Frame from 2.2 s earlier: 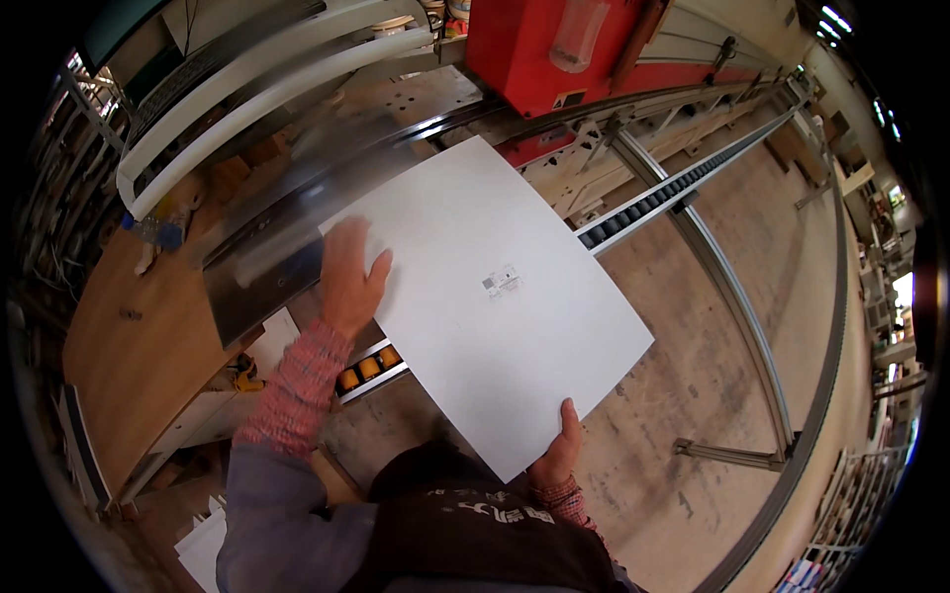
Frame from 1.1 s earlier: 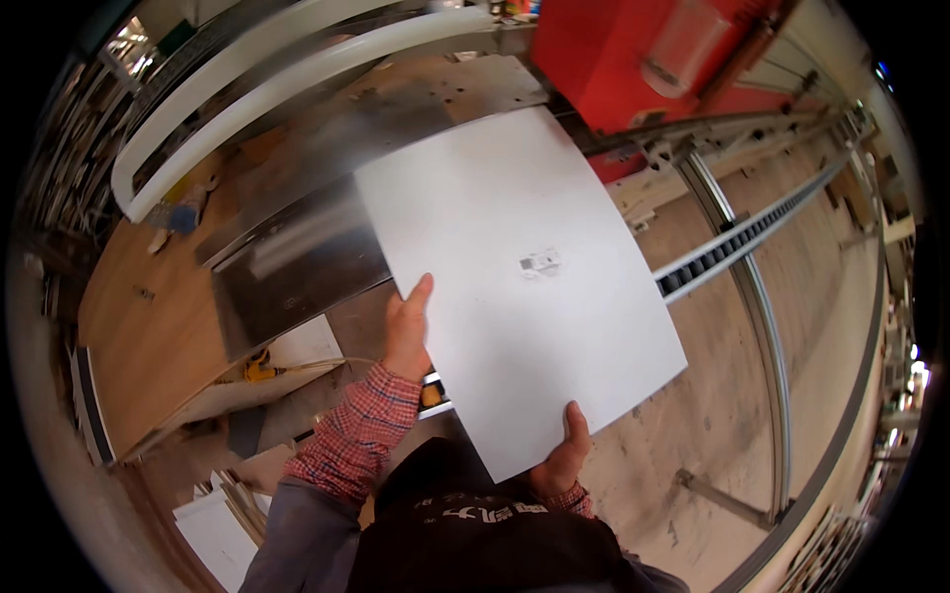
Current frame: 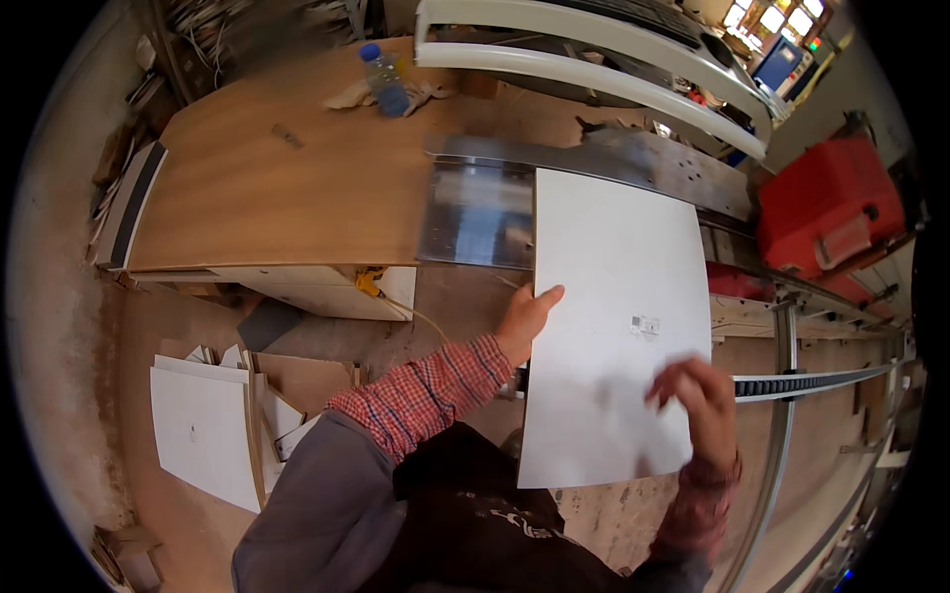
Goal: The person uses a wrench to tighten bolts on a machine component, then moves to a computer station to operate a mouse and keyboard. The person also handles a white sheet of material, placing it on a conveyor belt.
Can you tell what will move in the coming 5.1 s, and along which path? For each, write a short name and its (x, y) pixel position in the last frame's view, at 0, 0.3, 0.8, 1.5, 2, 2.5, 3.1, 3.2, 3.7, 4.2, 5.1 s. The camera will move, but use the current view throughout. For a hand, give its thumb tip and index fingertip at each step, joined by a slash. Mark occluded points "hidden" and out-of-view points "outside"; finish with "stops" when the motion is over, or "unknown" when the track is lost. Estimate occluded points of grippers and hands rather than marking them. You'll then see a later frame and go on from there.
white panel with label: (620, 326) (607, 289) (608, 221) (572, 316) (568, 324) (566, 326) (559, 327) (557, 326) (566, 322) (570, 316) (606, 292)
clear plastic bottle with blue cap: (384, 82) (384, 82) (415, 109) (490, 182) (737, 294) (759, 312) (783, 327) (783, 325) (782, 331) (747, 282) (401, 107)
left hand: (562, 286)/(570, 286) (525, 298)/(534, 295) (524, 360)/(538, 352) (500, 289)/(511, 279) (477, 282)/(486, 273) (474, 283)/(485, 273) (464, 280)/(481, 280) (463, 282)/(479, 282) (479, 288)/(489, 279) (483, 284)/(493, 273) (511, 316)/(514, 291)
right hand: (675, 376)/(658, 386) (400, 122)/(431, 91) (360, 83)/(368, 70) (512, 225)/(523, 167) (730, 303)/(752, 296) (754, 303)/(762, 312) (776, 315)/(780, 328) (777, 311)/(780, 324) (776, 324)/(780, 320) (745, 291)/(737, 270) (398, 123)/(419, 94)

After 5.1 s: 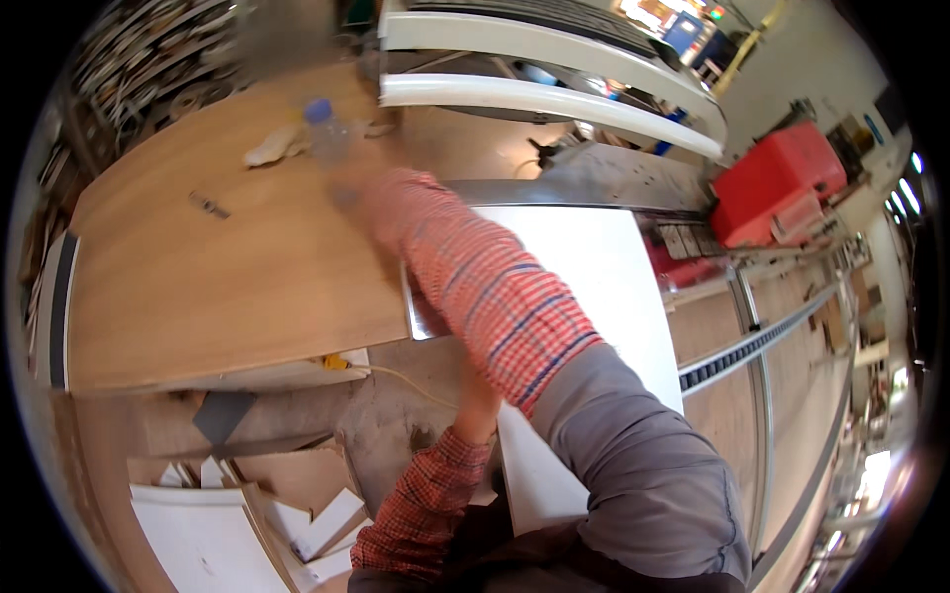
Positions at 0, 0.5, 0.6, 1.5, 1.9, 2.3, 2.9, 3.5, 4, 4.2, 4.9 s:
white panel with label: (594, 319) (618, 364) (617, 380) (746, 334) (744, 319) (763, 311) (797, 307) (800, 315) (811, 297) stops
clear plastic bottle with blue cap: (334, 151) (358, 141) (360, 151) stops
left hand: (504, 365)/(498, 337) (501, 348)/(502, 335) (498, 342)/(500, 329) (589, 316)/(585, 313) (604, 315)/(598, 315) (642, 307)/(637, 309) (696, 290)/(689, 289) (735, 271)/(718, 278) (574, 284)/(559, 259) (483, 245)/(467, 218) (445, 184)/(435, 169)
right hand: (332, 172)/(351, 133) (381, 171)/(387, 149) (457, 226)/(464, 196) (655, 455)/(661, 441) (660, 453)/(667, 439) (692, 433)/(699, 421) (745, 385)/(750, 376) (777, 355)/(781, 350) (688, 371)/(690, 367) (673, 363)/(675, 362) (681, 363)/(681, 362)

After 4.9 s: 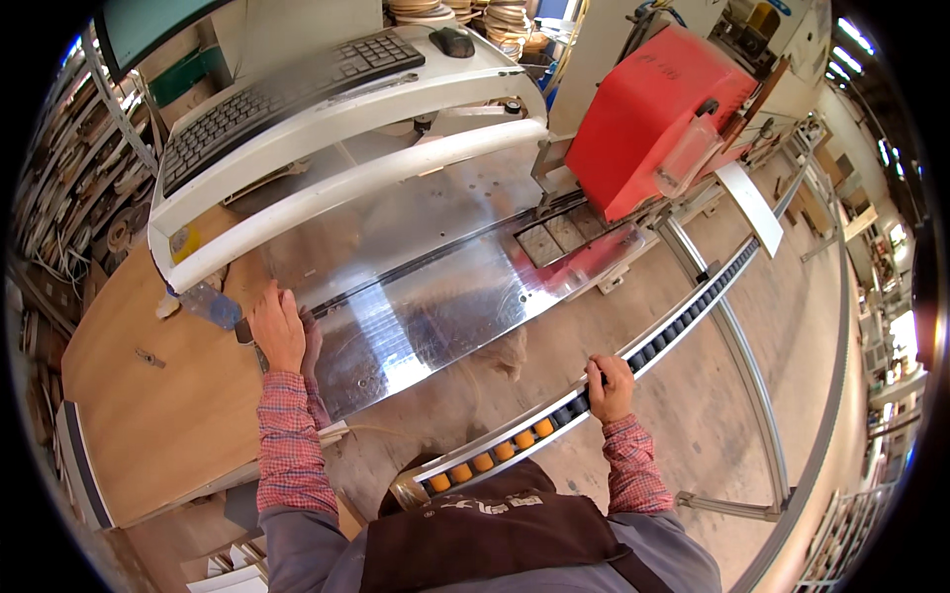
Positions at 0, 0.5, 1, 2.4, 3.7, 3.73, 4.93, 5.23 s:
right hand: (591, 364)/(592, 363) (586, 366)/(589, 365) (509, 70)/(512, 51) (439, 42)/(447, 20) (440, 43)/(445, 27) (440, 43)/(445, 27) (441, 42)/(445, 34) (423, 36)/(434, 24)

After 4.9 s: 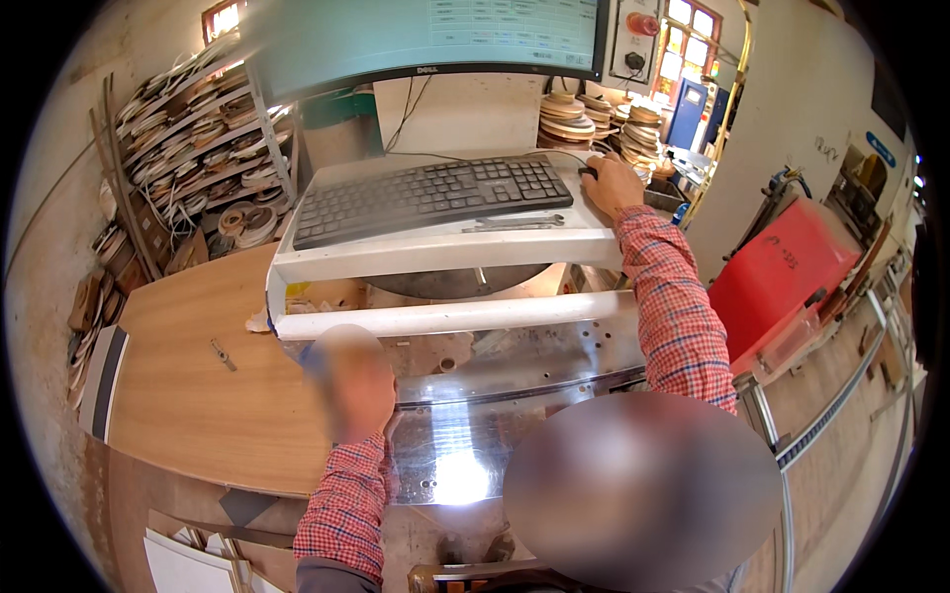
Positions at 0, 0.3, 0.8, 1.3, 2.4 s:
left hand: (385, 366)/(373, 358) (374, 366)/(365, 362) (365, 358)/(359, 355) (381, 361)/(373, 349) (386, 541)/(373, 518)
right hand: (587, 176)/(591, 167) (572, 166)/(584, 154) (576, 303)/(588, 276) (576, 519)/(585, 521) (556, 519)/(564, 518)

